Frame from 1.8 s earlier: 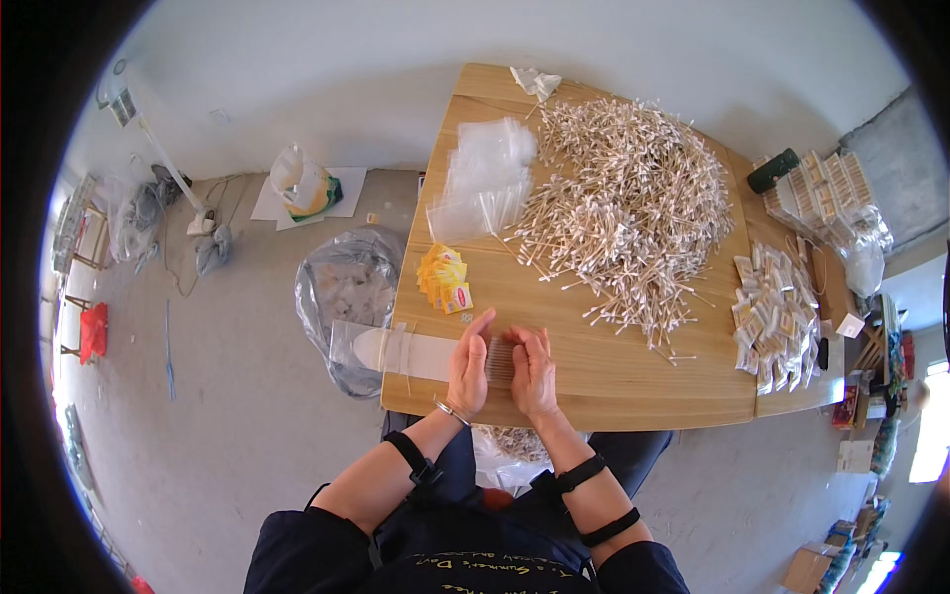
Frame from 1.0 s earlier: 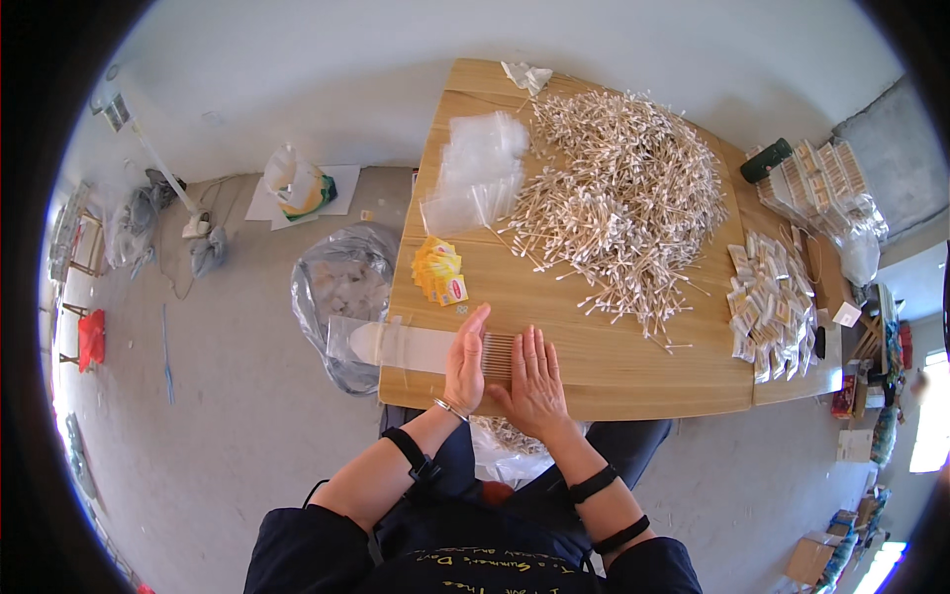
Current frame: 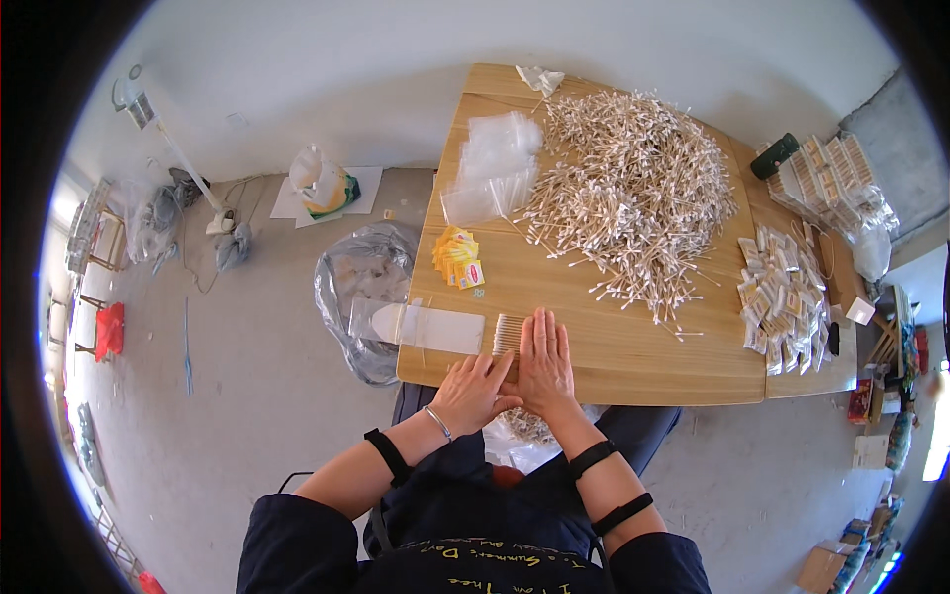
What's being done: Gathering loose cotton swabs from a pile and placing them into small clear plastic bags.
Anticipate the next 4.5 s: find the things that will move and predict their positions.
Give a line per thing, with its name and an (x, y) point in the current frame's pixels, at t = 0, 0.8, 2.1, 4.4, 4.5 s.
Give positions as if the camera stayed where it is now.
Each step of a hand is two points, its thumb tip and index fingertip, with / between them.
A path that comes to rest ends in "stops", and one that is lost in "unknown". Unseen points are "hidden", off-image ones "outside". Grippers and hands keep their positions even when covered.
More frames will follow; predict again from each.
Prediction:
left hand: (518, 401)/(510, 352) (527, 404)/(511, 344) (536, 385)/(507, 331) (495, 329)/(496, 303) (494, 329)/(497, 303)

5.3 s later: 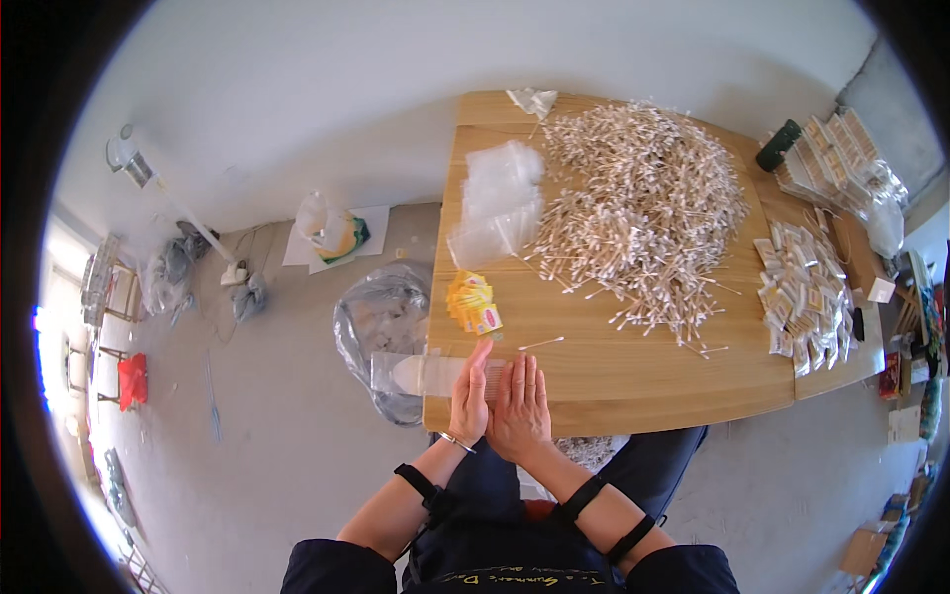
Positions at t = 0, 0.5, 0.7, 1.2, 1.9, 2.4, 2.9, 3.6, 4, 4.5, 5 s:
first bunch of cotton swabs: (494, 380) (463, 377) (463, 377) (458, 376) (441, 376) (437, 376) (419, 376) (414, 376) (427, 377) stops
small clear plastic bag: (407, 374) (407, 374) (407, 374) (428, 375) (426, 377) (424, 376) (412, 376) (413, 376) (424, 376) stops
yellow label card: (487, 318) (487, 318) (487, 318) (487, 318) (487, 318) (487, 318) (487, 318) (487, 318) (493, 318) (499, 323) (441, 371)
left hand: (474, 366)/(487, 343) (437, 363)/(452, 341) (439, 364)/(452, 341) (425, 397)/(424, 348) (430, 396)/(429, 356) (429, 397)/(428, 354) (404, 366)/(398, 348) (413, 360)/(422, 365) stops
right hand: (488, 406)/(512, 365) (457, 401)/(481, 359) (458, 402)/(480, 360) (454, 405)/(478, 361) (433, 404)/(460, 361) (430, 409)/(452, 363) (416, 410)/(440, 359) (413, 408)/(428, 357) (500, 326)/(516, 314) (515, 319)/(524, 327) (458, 362)/(467, 370)

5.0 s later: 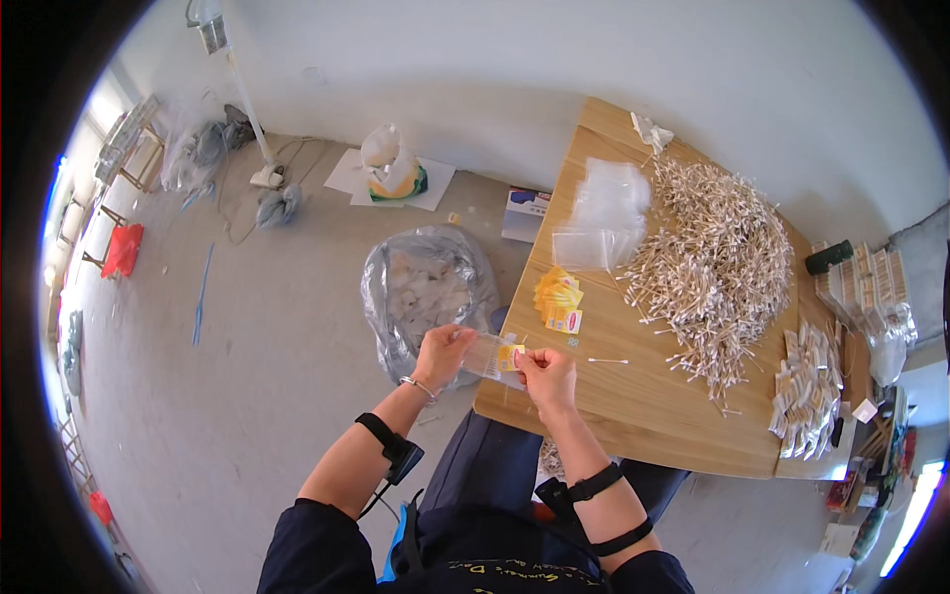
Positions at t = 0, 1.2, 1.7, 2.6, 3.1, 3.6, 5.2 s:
small clear plastic bag: (484, 356) (488, 356) (484, 357) (484, 356) (511, 360) stops
yellow label card: (509, 358) (484, 352) stops
left hand: (471, 333)/(474, 338) (472, 333)/(474, 340) (470, 331)/(472, 339) (471, 330)/(470, 338) (488, 331)/(488, 311) (583, 388)/(588, 387) (606, 372)/(610, 368)
right hand: (516, 352)/(520, 361) (511, 369)/(522, 355) (494, 380)/(511, 348) (465, 410)/(504, 369) (597, 370)/(604, 357) (691, 391)/(709, 386) (665, 383)/(676, 374)

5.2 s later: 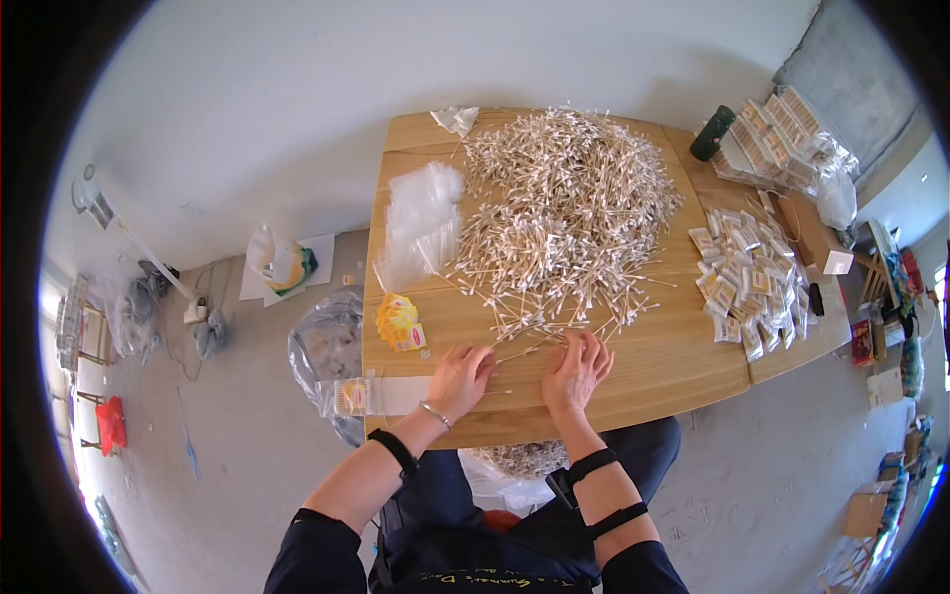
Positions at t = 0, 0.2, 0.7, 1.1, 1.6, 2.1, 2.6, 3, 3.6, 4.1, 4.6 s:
left hand: (489, 366)/(491, 361) (500, 332)/(500, 326) (470, 324)/(469, 318) (462, 356)/(465, 350) (490, 330)/(489, 323) (479, 354)/(480, 344) (478, 362)/(479, 353) (479, 393)/(474, 371) (485, 393)/(480, 369) (518, 334)/(516, 320) (490, 346)/(488, 344)
right hand: (560, 350)/(568, 336) (540, 356)/(544, 339) (554, 348)/(566, 331) (560, 345)/(564, 337) (557, 347)/(559, 340) (540, 352)/(542, 333) (550, 348)/(558, 327) (538, 363)/(533, 333) (546, 356)/(549, 334) (541, 356)/(545, 328) (545, 351)/(560, 326)

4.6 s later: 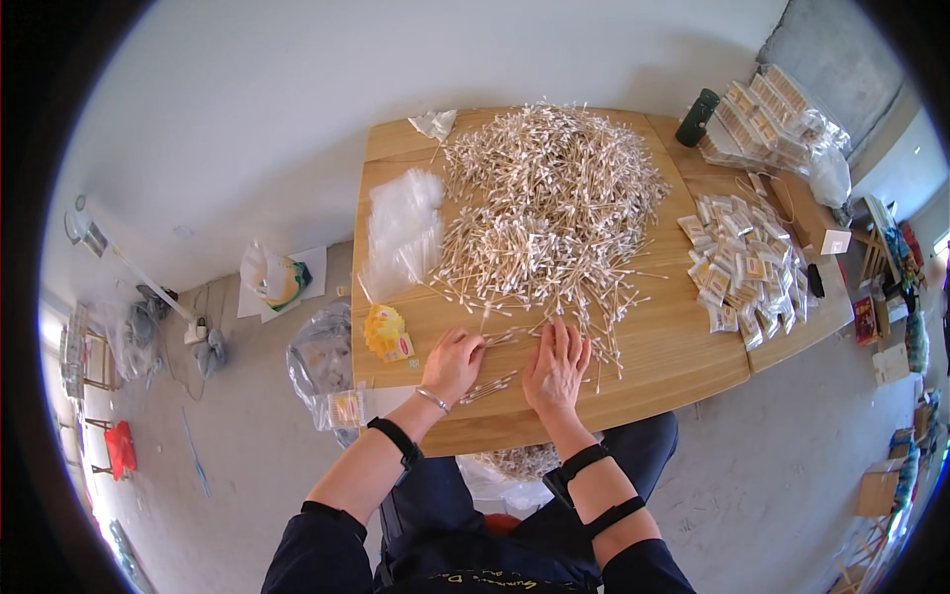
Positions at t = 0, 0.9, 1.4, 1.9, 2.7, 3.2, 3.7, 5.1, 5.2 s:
left hand: (481, 351)/(479, 348) (469, 343)/(467, 342) (477, 353)/(476, 351) (460, 372)/(465, 360) (466, 371)/(466, 358) (483, 394)/(460, 353) (453, 372)/(455, 350) stops
right hand: (537, 352)/(551, 326) (540, 353)/(545, 334) (539, 353)/(545, 335) (538, 351)/(545, 333) (540, 351)/(546, 335) (520, 363)/(517, 343) (512, 361)/(515, 340) (529, 363)/(533, 357) (518, 360)/(521, 354)

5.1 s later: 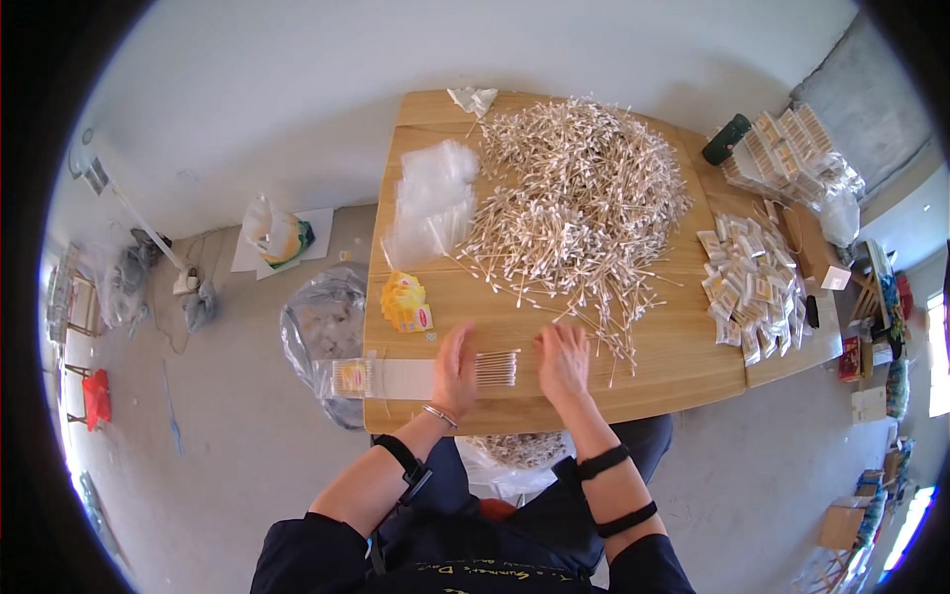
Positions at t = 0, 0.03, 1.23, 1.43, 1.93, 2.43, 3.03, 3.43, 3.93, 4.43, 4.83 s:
second bunch of cotton swabs: (496, 368) (496, 368) (496, 368) (496, 368) (492, 378) (490, 378) (471, 378) (475, 377) (486, 374) stops
left hand: (478, 353)/(481, 332) (474, 349)/(475, 329) (468, 346)/(470, 326) (466, 344)/(469, 324) (458, 342)/(464, 319) (464, 363)/(467, 338) (441, 360)/(454, 333) (446, 361)/(459, 335) (450, 359)/(459, 331) (461, 378)/(455, 331) (455, 378)/(452, 330)
right hand: (543, 350)/(547, 345) (532, 346)/(536, 341) (542, 315)/(545, 313) (532, 322)/(532, 318) (518, 352)/(515, 337) (514, 359)/(508, 335) (471, 414)/(486, 365) (473, 413)/(490, 361) (503, 368)/(523, 331) (510, 378)/(507, 374) (509, 374)/(506, 370)

